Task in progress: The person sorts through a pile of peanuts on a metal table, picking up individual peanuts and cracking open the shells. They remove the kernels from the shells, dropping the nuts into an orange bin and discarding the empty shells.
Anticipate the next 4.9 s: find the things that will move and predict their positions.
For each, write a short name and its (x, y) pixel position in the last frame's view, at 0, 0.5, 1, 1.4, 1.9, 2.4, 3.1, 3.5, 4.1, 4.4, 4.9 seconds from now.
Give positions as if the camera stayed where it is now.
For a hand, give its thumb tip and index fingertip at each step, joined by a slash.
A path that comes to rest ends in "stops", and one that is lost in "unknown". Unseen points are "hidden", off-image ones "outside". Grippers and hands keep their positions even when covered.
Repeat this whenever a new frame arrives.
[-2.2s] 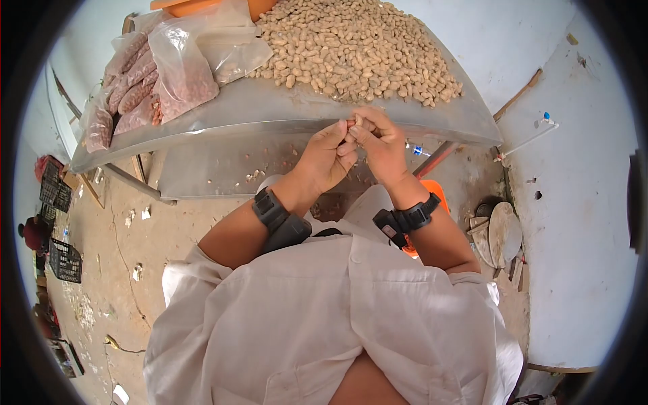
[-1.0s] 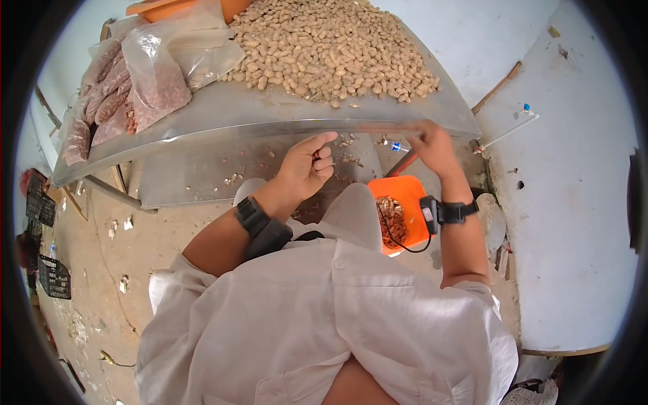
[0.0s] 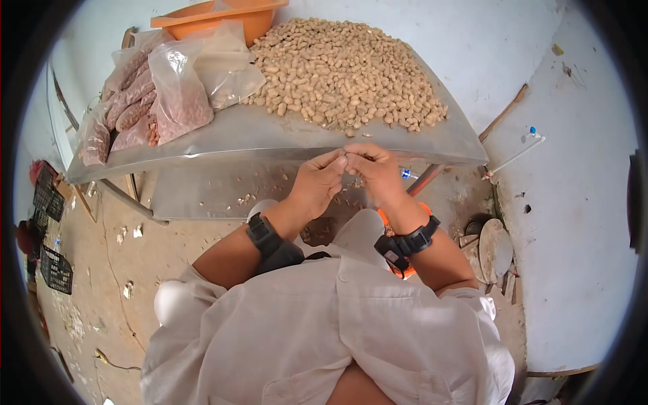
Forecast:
peanut pod: (343, 152) (347, 159) (341, 165) (343, 154) (347, 165) (347, 160) (343, 162) (332, 165) hidden hidden hidden
left hand: (342, 157)/(350, 156) (346, 168)/(353, 173) (345, 172)/(351, 175) (341, 158)/(352, 168) (346, 170)/(348, 169) (344, 166)/(348, 163) (336, 161)/(341, 166) (332, 163)/(335, 167) (317, 161)/(326, 165) (319, 162)/(331, 168) (313, 162)/(322, 165)
right hand: (348, 158)/(344, 152) (350, 168)/(344, 160) (340, 171)/(333, 164) (348, 160)/(341, 149) (351, 165)/(346, 157) (356, 153)/(344, 155) (350, 156)/(344, 156) (336, 168)/(335, 161) (433, 200)/(437, 201) (387, 148)/(392, 146) (364, 119)/(367, 116)

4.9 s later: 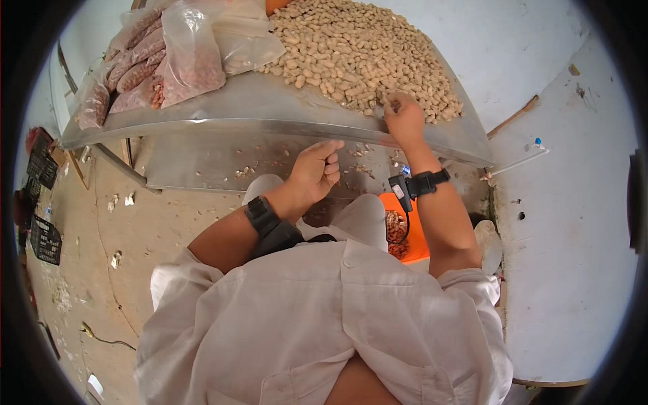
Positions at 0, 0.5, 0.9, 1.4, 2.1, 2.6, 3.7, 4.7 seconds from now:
peanut pod: (391, 103) (364, 146) (364, 149) (358, 148) (361, 145) (348, 142) hidden hidden
handful of red peanut kernels: hidden hidden hidden hidden hidden (338, 160) (322, 162) hidden
left hand: (332, 140)/(340, 144) (359, 145)/(362, 143) (359, 151)/(360, 147) (356, 149)/(355, 147) (356, 139)/(361, 139) (332, 137)/(350, 142) (314, 134)/(338, 139) (362, 148)/(367, 149)
right hand: (387, 103)/(389, 101) (365, 154)/(360, 151) (362, 156)/(354, 158) (358, 155)/(354, 162) (366, 141)/(360, 145) (356, 146)/(356, 142) (370, 114)/(371, 106) (369, 152)/(368, 144)

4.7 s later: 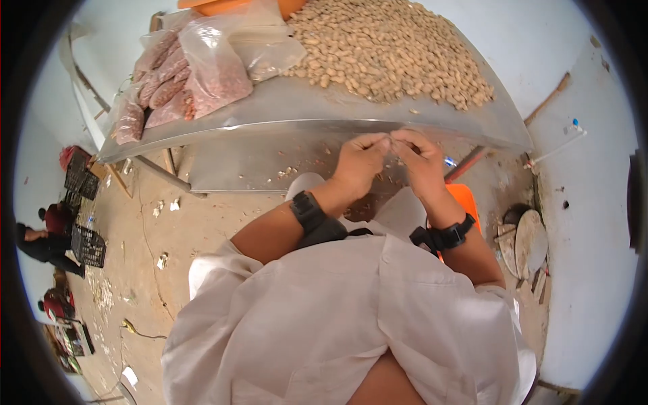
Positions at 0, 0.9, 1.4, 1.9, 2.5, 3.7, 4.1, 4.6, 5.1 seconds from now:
peanut pod: (390, 139) (396, 142) (403, 135) (397, 140) (401, 134) (391, 147) hidden hidden hidden
left hand: (388, 140)/(394, 140) (394, 147)/(397, 145) (391, 142)/(394, 138) (396, 144)/(400, 138) (393, 141)/(401, 138) (387, 142)/(393, 148) (365, 137)/(369, 145) (362, 142)/(368, 151) (357, 141)/(363, 146)
right hand: (396, 143)/(394, 136) (402, 144)/(400, 141) (412, 128)/(401, 132) (404, 139)/(396, 130) (408, 129)/(397, 128) (391, 150)/(390, 144) (424, 164)/(421, 162) (461, 124)/(462, 119) (440, 84)/(440, 82)

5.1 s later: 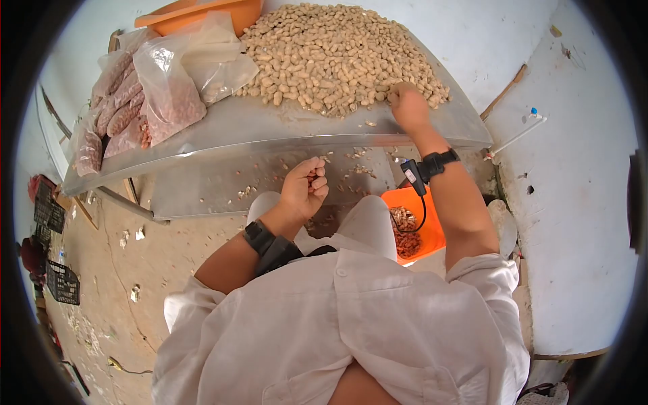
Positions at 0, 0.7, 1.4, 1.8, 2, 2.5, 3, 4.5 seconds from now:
peanut pod: (391, 94) (358, 147) (353, 161) (355, 164) (350, 155) (346, 153) hidden hidden
handful of red peanut kernels: (311, 181) (335, 156) hidden hidden hidden hidden (325, 182) hidden
left hand: (313, 158)/(320, 163) (354, 155)/(353, 141) (354, 162)/(357, 166) (351, 158)/(361, 166) (344, 150)/(354, 160) (337, 152)/(350, 147) (327, 158)/(337, 167) (369, 162)/(377, 161)
right hand: (395, 92)/(395, 90) (370, 152)/(367, 145) (351, 167)/(345, 149) (352, 171)/(346, 156) (352, 162)/(350, 149) (353, 154)/(352, 154) (392, 176)/(392, 171) (361, 102)/(354, 93)

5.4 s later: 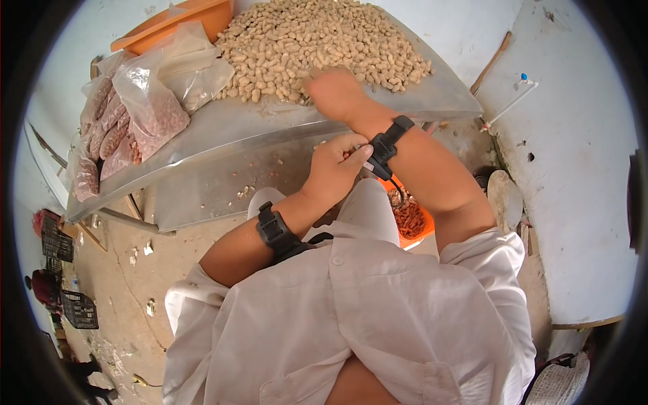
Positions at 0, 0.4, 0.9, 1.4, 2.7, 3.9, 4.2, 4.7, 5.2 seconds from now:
left hand: (368, 150)/(372, 148) (371, 169)/(382, 162) (371, 170)/(383, 158) (383, 157)/(390, 154) (399, 142)/(387, 137) (383, 162)/(390, 150) (380, 160)/(388, 145) (371, 171)/(384, 156) (379, 145)/(380, 152)
right hand: (321, 93)/(316, 91) (316, 107)/(313, 102) (312, 101)/(306, 97) (309, 109)/(308, 103) (295, 160)/(283, 153) (318, 78)/(322, 76) (318, 76)/(323, 76) (323, 86)/(320, 84) (317, 107)/(320, 108)

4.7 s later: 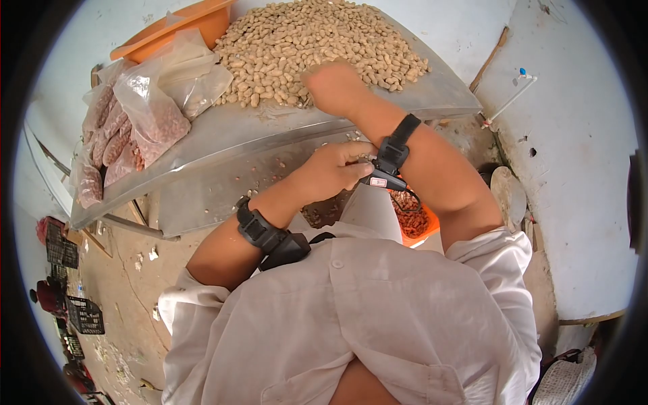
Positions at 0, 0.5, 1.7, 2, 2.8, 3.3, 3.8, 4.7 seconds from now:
left hand: (368, 171)/(382, 156) (375, 145)/(376, 151) (364, 162)/(371, 160) (362, 165)/(371, 160) (332, 186)/(342, 184) (353, 183)/(362, 182) (352, 121)/(364, 110) (379, 174)/(435, 171)
right hand: (320, 88)/(316, 87) (315, 110)/(317, 110) (320, 101)/(311, 95) (308, 116)/(305, 109) (252, 210)/(245, 205) (268, 245)/(268, 239) (267, 269)/(281, 254) (303, 346)/(287, 346)

